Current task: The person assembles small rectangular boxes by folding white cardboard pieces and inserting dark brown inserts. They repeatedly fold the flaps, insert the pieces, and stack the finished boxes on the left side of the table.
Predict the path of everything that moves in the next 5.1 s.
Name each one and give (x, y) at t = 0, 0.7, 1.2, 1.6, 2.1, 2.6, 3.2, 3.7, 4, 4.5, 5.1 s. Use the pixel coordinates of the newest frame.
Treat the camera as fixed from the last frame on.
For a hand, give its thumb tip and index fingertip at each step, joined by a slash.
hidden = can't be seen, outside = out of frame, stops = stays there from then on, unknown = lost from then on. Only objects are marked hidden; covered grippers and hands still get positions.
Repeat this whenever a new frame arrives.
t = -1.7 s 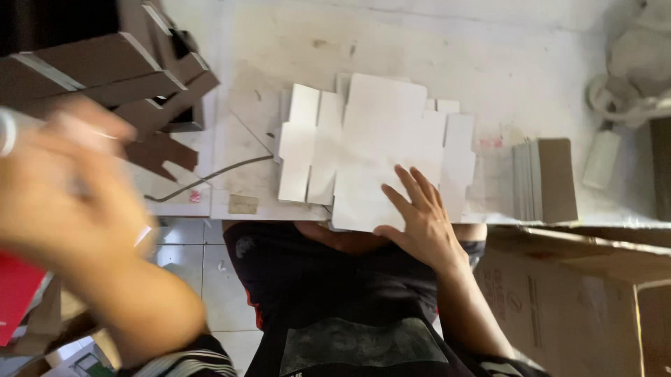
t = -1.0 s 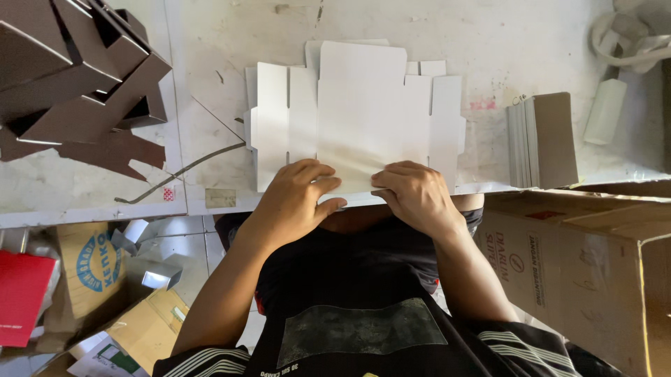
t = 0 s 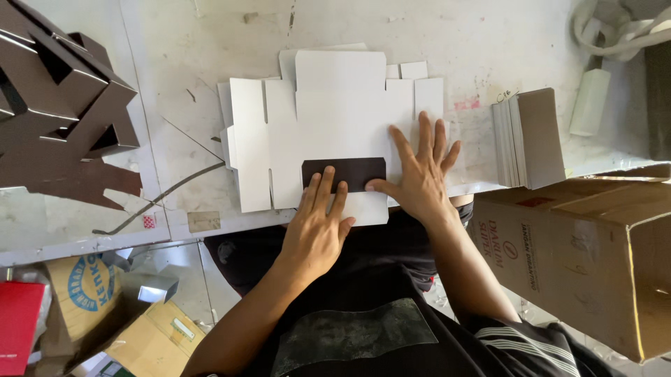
white and dark brown cardboard box blank: (342, 134) (342, 128) (340, 126) (343, 137) (343, 114) (334, 115) (322, 120) (329, 110) (322, 113) (319, 111) (325, 97)
left hand: (353, 218)/(342, 186) (334, 152)/(341, 144) (345, 146)/(345, 107) (339, 163)/(347, 156) (307, 127)/(318, 134) (324, 185)/(323, 164) (346, 215)/(337, 191) (339, 185)/(341, 168) (334, 175)/(308, 144) (347, 192)/(328, 151) (327, 158)/(338, 152)
right hand: (363, 190)/(389, 132) (361, 143)/(361, 140) (354, 142)/(358, 97) (475, 143)/(462, 112) (453, 176)/(429, 170) (350, 182)/(350, 145) (345, 188)/(347, 134) (354, 191)/(358, 161) (346, 164)/(350, 164) (337, 150)/(337, 105) (449, 123)/(456, 98)

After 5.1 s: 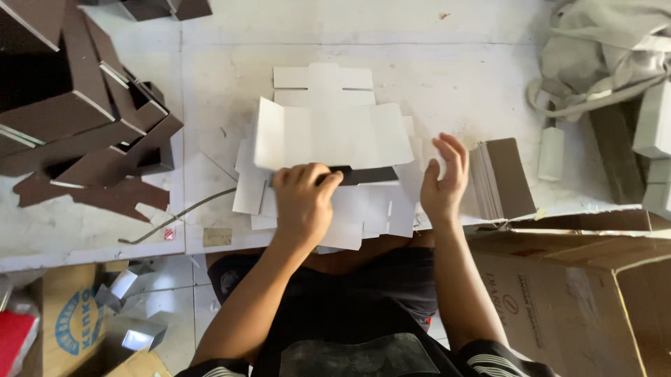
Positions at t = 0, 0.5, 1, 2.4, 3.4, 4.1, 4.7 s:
white and dark brown cardboard box blank: (330, 134) (338, 153) (339, 155) (338, 152) (346, 154) (344, 149) (344, 145)
left hand: (330, 182)/(339, 177) (320, 187)/(335, 171) (336, 217)/(341, 197) (332, 177)/(334, 171) (332, 177)/(342, 174) (344, 209)/(358, 197) (341, 189)/(346, 157)
right hand: (430, 159)/(432, 138) (351, 205)/(356, 205) (337, 194)/(336, 173) (346, 169)/(351, 172) (456, 165)/(448, 137) (356, 194)/(360, 177) (351, 204)/(347, 180)

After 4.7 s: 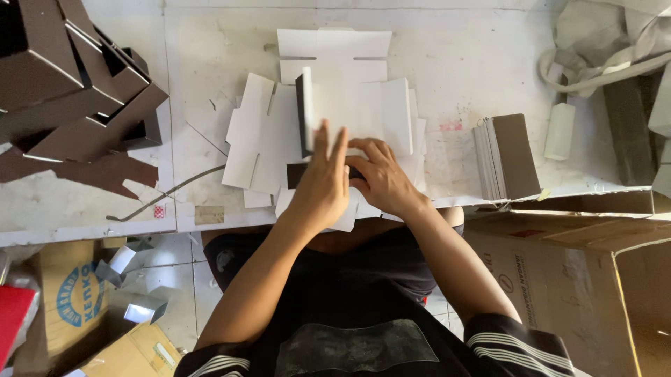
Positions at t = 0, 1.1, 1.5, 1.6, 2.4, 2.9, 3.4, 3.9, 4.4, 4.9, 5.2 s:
white and dark brown cardboard box blank: (342, 121) (336, 123) (343, 112) (342, 99) (319, 110) (316, 102) (306, 79) (339, 142) (335, 146) (336, 147) (335, 141)
flat white cardboard box blank: (320, 153) (320, 153) (320, 153) (320, 153) (320, 153) (320, 153) (338, 173) (341, 152) stops
left hand: (338, 169)/(343, 134) (341, 161)/(342, 129) (338, 172)/(348, 165) (352, 184)/(345, 167) (278, 166)/(273, 137) (274, 170)/(268, 149) (265, 161)/(256, 139) (272, 177)/(264, 148) (272, 184)/(291, 175) (274, 204)/(292, 184) (282, 198)/(291, 180)
right hand: (348, 184)/(344, 159) (348, 143)/(356, 112) (371, 159)/(369, 149) (375, 146)/(372, 143) (419, 113)/(446, 82) (395, 171)/(429, 137) (427, 150)/(439, 130) (419, 163)/(420, 137) (409, 189)/(386, 161) (397, 192)/(384, 172) (397, 174)/(384, 168)

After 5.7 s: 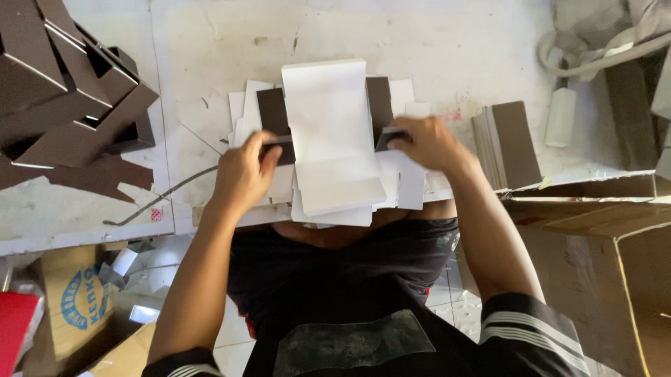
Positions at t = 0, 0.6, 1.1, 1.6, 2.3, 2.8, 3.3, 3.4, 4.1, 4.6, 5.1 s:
white and dark brown cardboard box blank: (331, 138) (338, 141) (340, 156) (342, 159) (342, 162) (344, 161) (346, 154) (347, 151) (355, 159) stops
left hand: (280, 156)/(272, 142) (257, 125)/(254, 122) (280, 148)/(271, 104) (278, 149)/(279, 117) (265, 162)/(235, 118) (280, 225)/(293, 201) (309, 182)/(293, 168) (315, 172)/(300, 158) (334, 193)/(335, 194) (332, 193)/(330, 192) (308, 175)/(298, 129)
right hand: (394, 149)/(391, 133) (405, 139)/(393, 136) (393, 132)/(390, 88) (395, 138)/(391, 112) (417, 152)/(429, 107) (415, 212)/(409, 181) (396, 166)/(402, 153) (386, 162)/(391, 155) (363, 186)/(358, 188) (359, 180)/(346, 169) (339, 204)/(344, 170)

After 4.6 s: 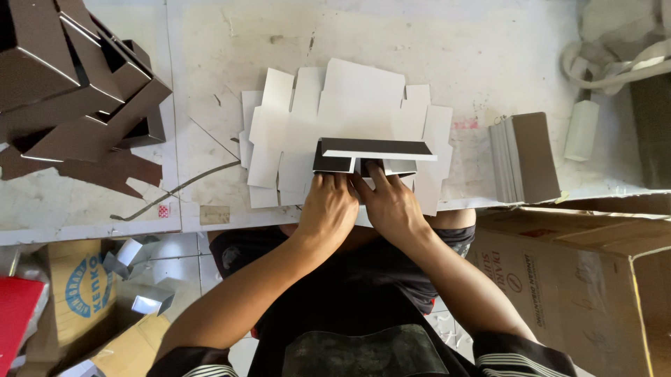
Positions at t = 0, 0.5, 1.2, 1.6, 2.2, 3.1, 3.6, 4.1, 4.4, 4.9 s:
white and dark brown cardboard box blank: (367, 162) (368, 163) (369, 162) (368, 162) (363, 145) (352, 149) (350, 146) (352, 143) (354, 137) (354, 133)
left hand: (341, 199)/(339, 198) (318, 181)/(310, 133) (323, 178)/(323, 145) (322, 175)/(321, 150) (325, 179)/(317, 142) (346, 189)/(346, 197) (344, 199)/(344, 202) (329, 187)/(341, 185) (345, 178)/(349, 178) (336, 181)/(337, 176)
right hand: (370, 187)/(357, 176) (348, 211)/(354, 176) (367, 167)/(365, 173) (333, 192)/(342, 177) (316, 194)/(324, 160) (360, 200)/(370, 183) (357, 207)/(358, 172) (379, 186)/(376, 174) (362, 201)/(370, 188) (356, 177)/(367, 184)

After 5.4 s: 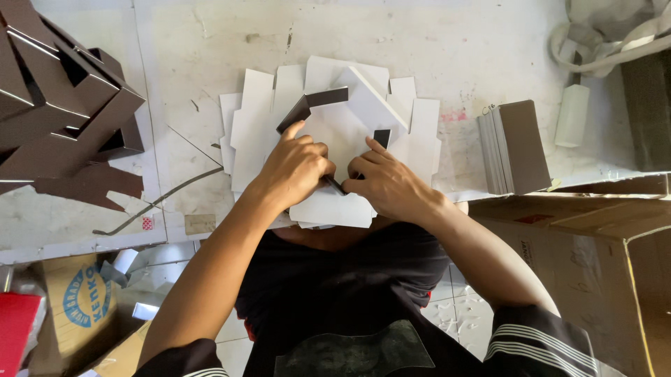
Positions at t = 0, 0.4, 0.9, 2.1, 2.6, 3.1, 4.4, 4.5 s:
white and dark brown cardboard box blank: (341, 134) (340, 133) (353, 141) (340, 165) (340, 167) (339, 172) (344, 155) (347, 156)
left hand: (322, 177)/(324, 176) (338, 203)/(329, 180) (320, 186)/(323, 169) (319, 203)/(322, 202) (299, 212)/(307, 207) (295, 200)/(301, 167) (322, 193)/(325, 190) (331, 193)/(332, 194)
right hand: (356, 188)/(350, 186) (353, 192)/(346, 184) (351, 177)/(346, 173) (351, 188)/(344, 184) (331, 227)/(326, 183) (335, 192)/(344, 188) (334, 201)/(343, 190) (341, 203)/(347, 184)

